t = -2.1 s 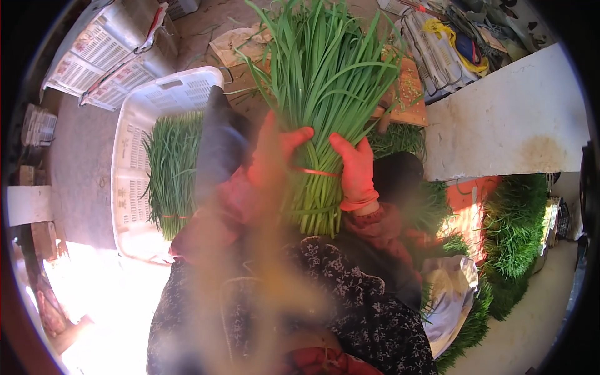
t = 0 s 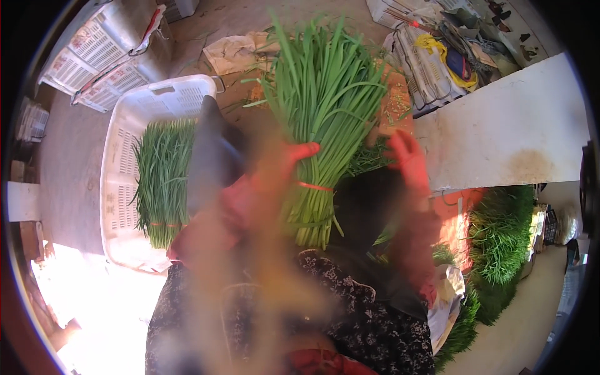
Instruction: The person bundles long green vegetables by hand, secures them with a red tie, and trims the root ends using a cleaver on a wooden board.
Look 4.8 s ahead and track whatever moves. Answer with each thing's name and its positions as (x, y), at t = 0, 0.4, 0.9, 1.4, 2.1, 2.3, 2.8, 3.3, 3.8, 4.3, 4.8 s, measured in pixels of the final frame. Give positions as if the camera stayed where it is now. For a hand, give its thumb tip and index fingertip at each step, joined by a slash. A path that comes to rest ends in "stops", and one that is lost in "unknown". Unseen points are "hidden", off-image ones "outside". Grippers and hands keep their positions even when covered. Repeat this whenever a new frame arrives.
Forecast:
tied bundle of green chives: (317, 131) (323, 114) (307, 121) (312, 133) (307, 138) (312, 138) (313, 134) (313, 125) (306, 129) (311, 134) (308, 134)
left hand: (317, 147)/(315, 123) (319, 117)/(300, 89) (295, 130)/(288, 119) (287, 129)/(287, 118) (295, 126)/(296, 115) (300, 128)/(301, 115) (297, 127)/(297, 116) (274, 111)/(283, 104) (300, 125)/(295, 114) (287, 132)/(287, 119) (288, 135)/(286, 123)
right hand: (393, 136)/(395, 132) (327, 129)/(337, 116) (319, 130)/(333, 118) (341, 133)/(346, 123) (356, 141)/(364, 135) (332, 157)/(334, 142) (340, 142)/(338, 144) (340, 135)/(322, 123) (305, 131)/(321, 116) (336, 126)/(338, 115) (326, 122)/(328, 113)

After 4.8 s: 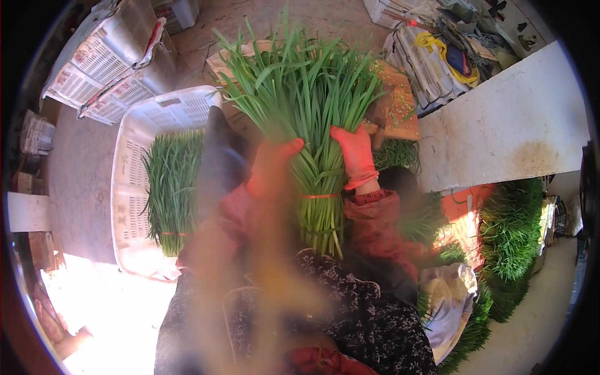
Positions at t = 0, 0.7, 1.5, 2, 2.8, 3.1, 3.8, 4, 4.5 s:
tied bundle of green chives: (315, 141) (328, 139) (315, 102) (379, 134) (277, 134) (335, 48) (322, 94) (315, 95) (324, 99)
cleaver with wooden handle: (375, 114) hidden hidden hidden (377, 102) (373, 107) (388, 89) (362, 89) (385, 94)
left hand: (295, 143)/(292, 130) (324, 141)/(325, 129) (294, 107)/(303, 100) (316, 99)/(304, 75) (260, 100)/(251, 68) (340, 59)/(336, 5) (322, 99)/(337, 71) (319, 99)/(332, 77) (331, 114)/(335, 75)
right hand: (332, 128)/(333, 118) (321, 81)/(319, 77) (337, 164)/(348, 140) (388, 130)/(399, 109) (375, 124)/(385, 126) (369, 136)/(376, 137) (385, 140)/(392, 125) (370, 141)/(377, 122) (377, 138)/(386, 130)

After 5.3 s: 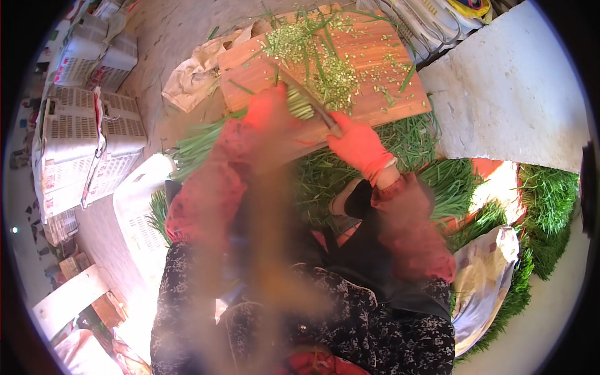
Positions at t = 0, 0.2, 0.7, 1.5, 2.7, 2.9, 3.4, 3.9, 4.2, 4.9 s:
tied bundle of green chives: (230, 129) (225, 133) (227, 132) (234, 132) (250, 122) (258, 121) (341, 137) (261, 218) (271, 239) (283, 234)
cleaver with wooden handle: (305, 96) (307, 70) (315, 91) (312, 85) (346, 76) (338, 79) (298, 97) hidden hidden hidden
left hand: (300, 123)/(283, 87) (298, 122)/(280, 92) (298, 120)/(285, 94) (299, 118)/(292, 101) (268, 135)/(254, 110) (319, 116)/(290, 92) (255, 254)/(244, 201) (224, 252)/(220, 166) (265, 240)/(236, 165) (295, 250)/(247, 181)
right hand: (334, 130)/(336, 110) (340, 134)/(344, 107) (346, 144)/(350, 132) (335, 111)/(342, 118) (348, 119)/(362, 108) (332, 130)/(334, 107) (367, 130)/(337, 101) (289, 193)/(285, 145) (236, 210)/(223, 193) (244, 110)/(257, 96)

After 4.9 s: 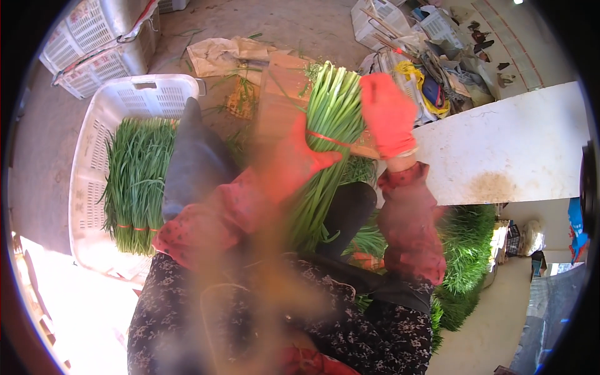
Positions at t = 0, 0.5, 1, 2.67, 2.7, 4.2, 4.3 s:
tied bundle of green chives: (323, 155) (329, 165) (332, 170) (326, 169) (324, 166) (305, 139) (305, 140)
left hand: (341, 157)/(312, 117) (344, 163)/(320, 126) (345, 163)/(321, 119) (337, 169)/(311, 121) (336, 167)/(309, 119) (278, 124)/(281, 95) (276, 119)/(274, 85)
right hand: (366, 82)/(371, 82) (356, 107)/(350, 97) (415, 73)/(413, 72) (412, 69)/(413, 77) (400, 78)/(403, 84) (311, 150)/(323, 110) (298, 147)/(318, 108)

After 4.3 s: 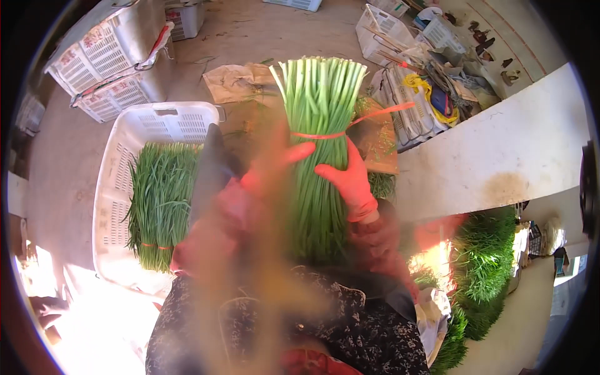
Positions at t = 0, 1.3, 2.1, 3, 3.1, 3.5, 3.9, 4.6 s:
tied bundle of green chives: (319, 159) (286, 175) (305, 133) (295, 151) (293, 151) (304, 162) (312, 166) (297, 170)
left hand: (291, 142)/(286, 109) (255, 140)/(279, 121) (288, 110)/(300, 94) (272, 113)/(293, 110) (272, 113)/(294, 110) (300, 141)/(294, 117) (316, 145)/(300, 116) (290, 148)/(285, 127)
right hand: (313, 167)/(329, 128) (300, 92)/(313, 58) (321, 150)/(332, 109) (308, 154)/(315, 135) (299, 158)/(304, 140) (347, 119)/(343, 118) (311, 118)/(319, 117) (500, 95)/(504, 97)

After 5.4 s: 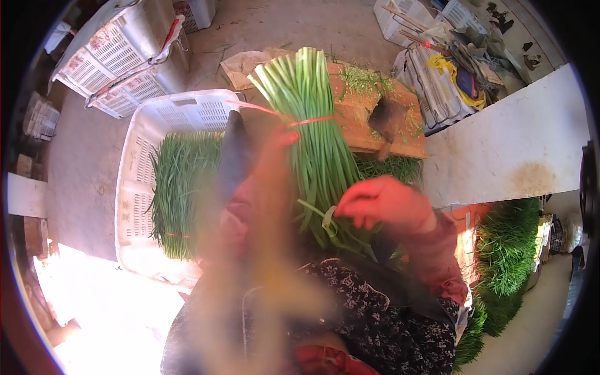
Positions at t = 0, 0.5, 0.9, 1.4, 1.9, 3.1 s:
tied bundle of green chives: (317, 145) (333, 138) (322, 113) (260, 117) (264, 124) (146, 205)
left hand: (299, 135)/(305, 117) (287, 98)/(267, 79) (330, 117)/(262, 92) (263, 106)/(217, 101) (176, 192)/(168, 199) (199, 218)/(179, 224)
right hand: (346, 229)/(346, 226) (333, 151)/(353, 117) (331, 153)/(354, 121) (266, 171)/(284, 109) (270, 119)/(265, 93) (154, 206)/(139, 204)

